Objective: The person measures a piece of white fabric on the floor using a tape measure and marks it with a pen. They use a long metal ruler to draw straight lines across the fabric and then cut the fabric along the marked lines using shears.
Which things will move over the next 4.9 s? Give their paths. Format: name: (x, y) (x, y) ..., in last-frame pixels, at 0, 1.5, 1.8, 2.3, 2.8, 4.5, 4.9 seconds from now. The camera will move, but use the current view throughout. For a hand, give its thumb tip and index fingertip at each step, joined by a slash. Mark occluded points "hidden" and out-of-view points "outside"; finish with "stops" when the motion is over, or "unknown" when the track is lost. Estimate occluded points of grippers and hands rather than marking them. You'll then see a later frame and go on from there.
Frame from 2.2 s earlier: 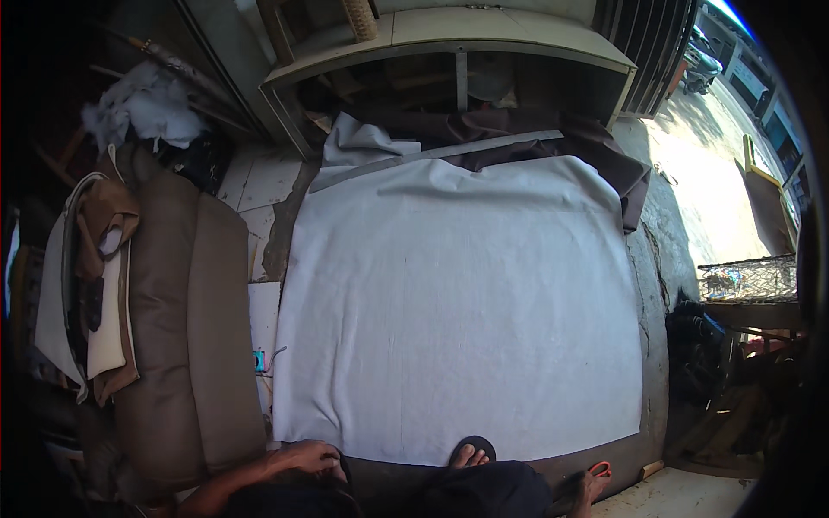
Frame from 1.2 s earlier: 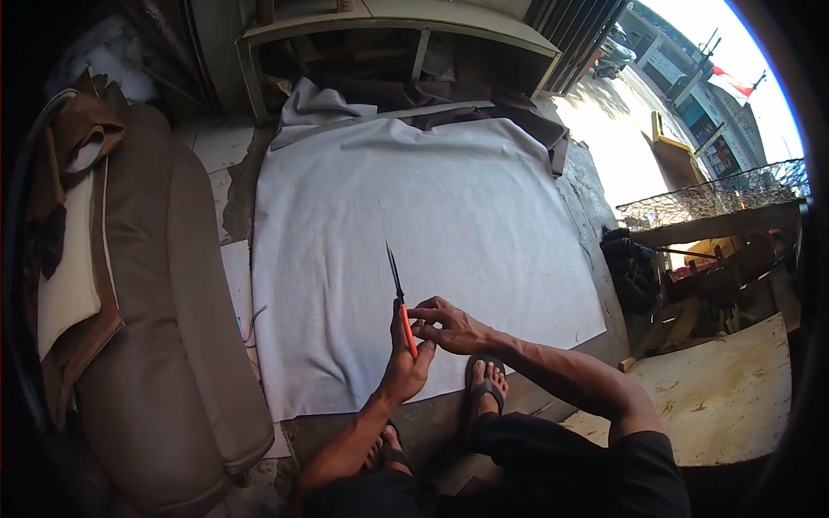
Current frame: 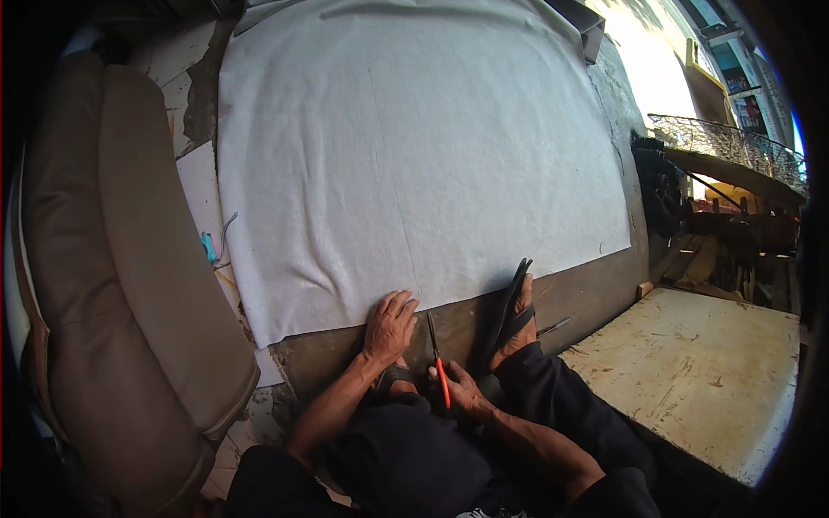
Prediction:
orange-handled shears: (439, 365) (424, 337) (423, 332) (425, 322) (423, 308) (405, 229) (401, 215)
white fabric sheet with brown reverse: (412, 162) (402, 167) (401, 165) (396, 167) (393, 162) (389, 146) (388, 136)
left hand: (410, 321)/(412, 303) (404, 316)/(406, 308) (404, 315)/(405, 308) (403, 317)/(403, 309) (397, 312)/(394, 305) (336, 302)/(337, 298) (325, 304)/(325, 294)
right hand: (426, 370)/(430, 368) (415, 339)/(422, 346) (413, 338)/(419, 343) (414, 324)/(420, 333) (413, 307)/(417, 321) (392, 229)/(400, 249) (391, 210)/(398, 233)

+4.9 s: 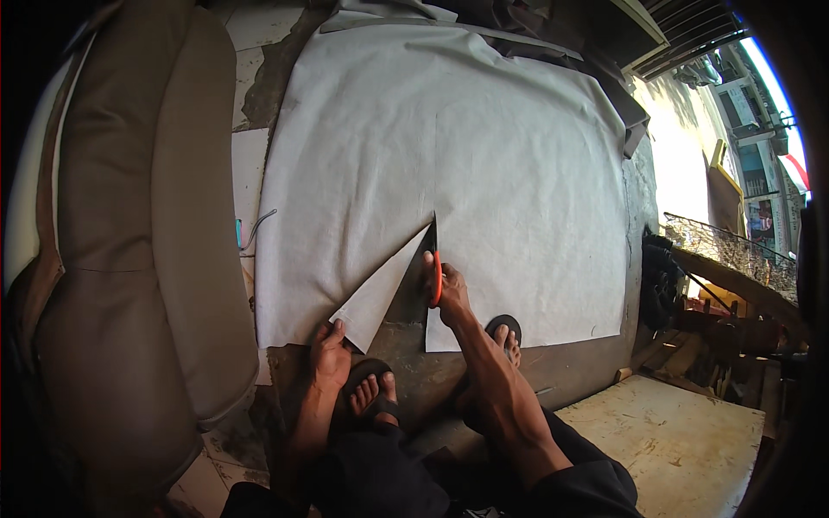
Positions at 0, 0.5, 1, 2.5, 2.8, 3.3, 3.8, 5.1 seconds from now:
orange-handled shears: (435, 262) (431, 238) (437, 210) (437, 160) (442, 144) (439, 128) (435, 107) (426, 132)
white fabric sheet with brown reverse: (443, 184) (444, 178) (460, 167) (463, 157) (463, 153) (461, 147) (460, 147) (486, 158)
left hand: (338, 322)/(340, 313) (318, 323)/(321, 312) (309, 320)/(308, 303) (273, 322)/(277, 307) (270, 324)/(274, 311) (262, 328)/(266, 314) (262, 332)/(264, 319) (251, 298)/(250, 303)
right hand: (430, 255)/(426, 277) (427, 229)/(421, 255) (429, 204)/(423, 229) (432, 146)/(429, 174) (434, 132)/(430, 159) (432, 114)/(432, 142) (432, 96)/(430, 123) (422, 132)/(433, 154)

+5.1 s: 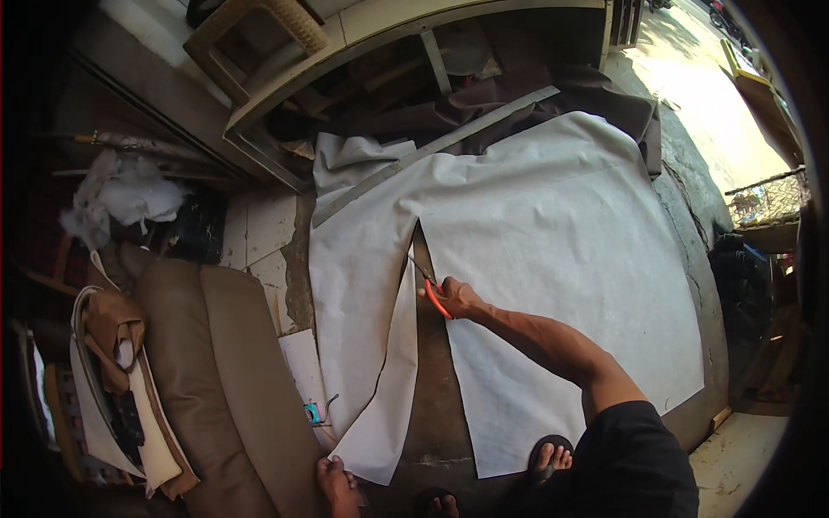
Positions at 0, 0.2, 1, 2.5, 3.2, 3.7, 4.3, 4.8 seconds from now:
orange-handled shears: (430, 286) (458, 325) (529, 357) (600, 431) (529, 438) (556, 461) (559, 388) (417, 289)
white fabric sheet with brown reverse: (503, 276) (521, 266) (551, 223) (574, 264) (559, 246) (550, 240) stops
left hand: (331, 454)/(331, 457) (197, 342)/(195, 340) (496, 213)/(513, 196) (510, 289)/(536, 277) (494, 265)/(515, 251) (430, 279)/(447, 267) (494, 265)/(514, 254) (408, 277)/(427, 268)
right hand: (422, 293)/(448, 299) (455, 340)/(476, 326) (532, 368)/(539, 359) (587, 429)/(611, 441) (521, 433)/(531, 448) (538, 454)/(535, 472) (548, 397)/(560, 424) (396, 294)/(379, 317)

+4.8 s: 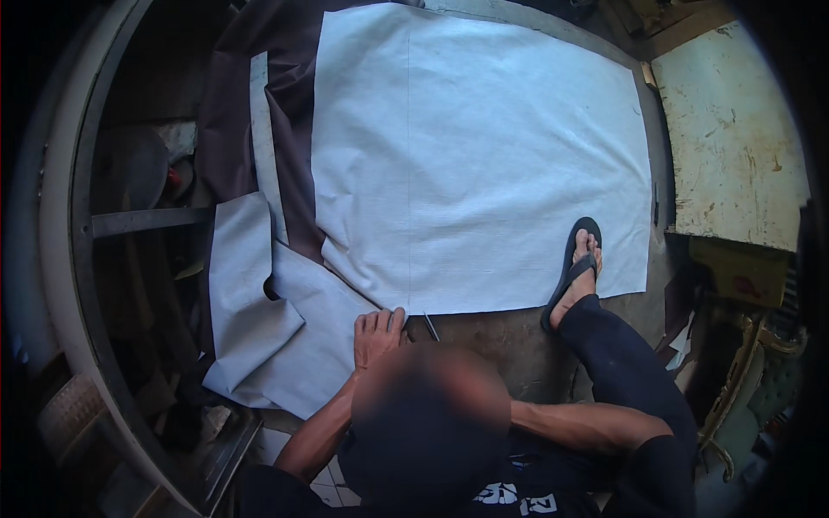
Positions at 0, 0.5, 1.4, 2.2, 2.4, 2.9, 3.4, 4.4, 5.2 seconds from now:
orange-handled shears: (433, 333) (414, 338) (420, 331) (419, 300) (418, 301) (415, 269) (413, 256) (409, 210) (414, 158)
white fabric sheet with brown reverse: (438, 168) (432, 169) (429, 178) (429, 177) (432, 177) (439, 172) (438, 172) (448, 159) (451, 152)
left hand: (405, 332)/(402, 310) (402, 333)/(404, 310) (399, 333)/(402, 311) (385, 340)/(391, 316) (382, 341)/(388, 316) (379, 342)/(385, 318) (373, 344)/(380, 320) (362, 346)/(364, 325) (354, 349)/(355, 328)
right hand: (441, 363)/(452, 380) (400, 336)/(400, 359) (402, 334)/(406, 354) (405, 300)/(407, 320) (403, 298)/(406, 320) (403, 272)/(406, 294) (403, 252)/(403, 276) (401, 200)/(400, 227) (402, 153)/(403, 184)

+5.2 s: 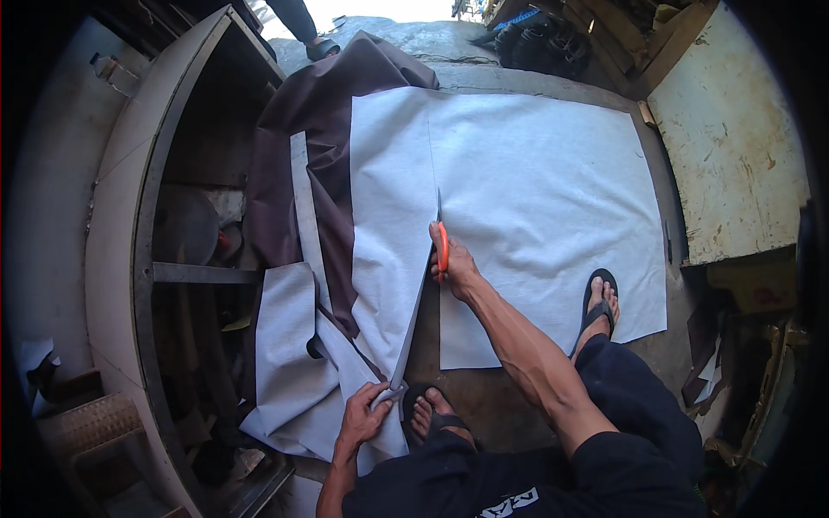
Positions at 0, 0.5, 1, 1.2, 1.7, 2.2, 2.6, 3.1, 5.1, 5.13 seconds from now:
orange-handled shears: (442, 232) (436, 225) (436, 203) (435, 211) (610, 292) (629, 416) stops
white fabric sheet with brown reverse: (471, 227) (469, 223) (470, 221) (467, 221) (490, 221) (511, 215) (526, 239) (526, 267) (525, 251) (527, 252)
left hand: (389, 404)/(390, 385) (381, 405)/(381, 388) (382, 406)/(382, 389) (378, 407)/(376, 390) (383, 373)/(377, 347) (459, 359)/(472, 345) (477, 370)/(480, 360) (454, 275)/(455, 263) (445, 158)/(442, 159) (445, 159)/(442, 162)
right hand: (430, 228)/(433, 256) (425, 216)/(428, 239) (429, 196)/(432, 221) (427, 204)/(432, 228) (610, 311)/(625, 295) (645, 314)/(655, 314) (654, 317)/(658, 310) (648, 381)/(657, 378) (601, 307)/(608, 290) (601, 307)/(608, 290)

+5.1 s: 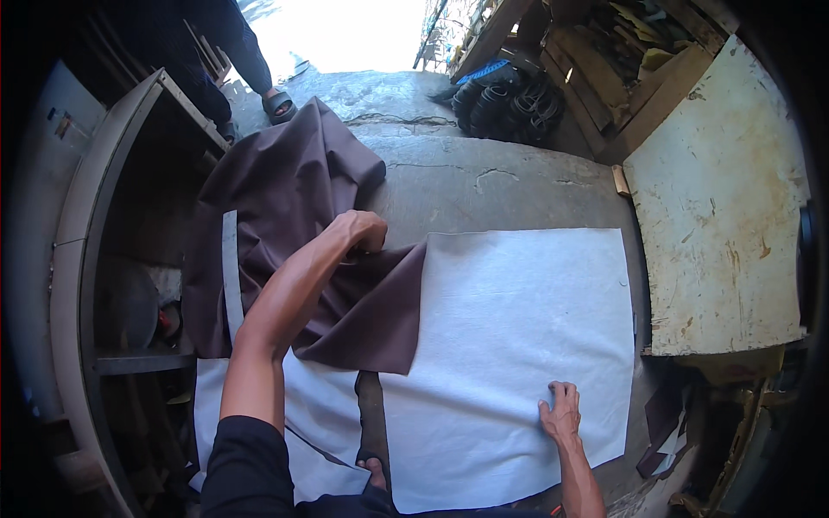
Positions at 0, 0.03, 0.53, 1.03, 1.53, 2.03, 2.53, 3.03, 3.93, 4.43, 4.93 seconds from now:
orange-handled shears: (556, 510) (556, 510) (556, 510) (556, 510) (556, 510) (556, 510) (556, 510) (556, 510) (556, 510) (585, 503) (567, 513)
white fabric sheet with brown reverse: (460, 356) (461, 358) (461, 359) (464, 357) (459, 358) (462, 358) (462, 363) (458, 369) (461, 368) (475, 365) (462, 366)
left hand: (378, 252)/(377, 252) (378, 255)/(377, 255) (402, 242)/(400, 250) (404, 289)/(402, 269) (340, 271)/(331, 256) (397, 285)/(392, 257) (394, 286)/(390, 254) (335, 389)/(341, 372) (396, 317)/(391, 285) (402, 281)/(398, 253) (390, 303)/(385, 272)
right hand: (545, 407)/(555, 389) (545, 407)/(554, 389) (544, 407)/(553, 389) (543, 403)/(555, 382) (565, 362)/(578, 338) (563, 362)/(578, 338) (579, 380)/(594, 359) (559, 504)/(575, 501) (572, 486)/(593, 477) (568, 494)/(591, 484) (549, 508)/(576, 503)

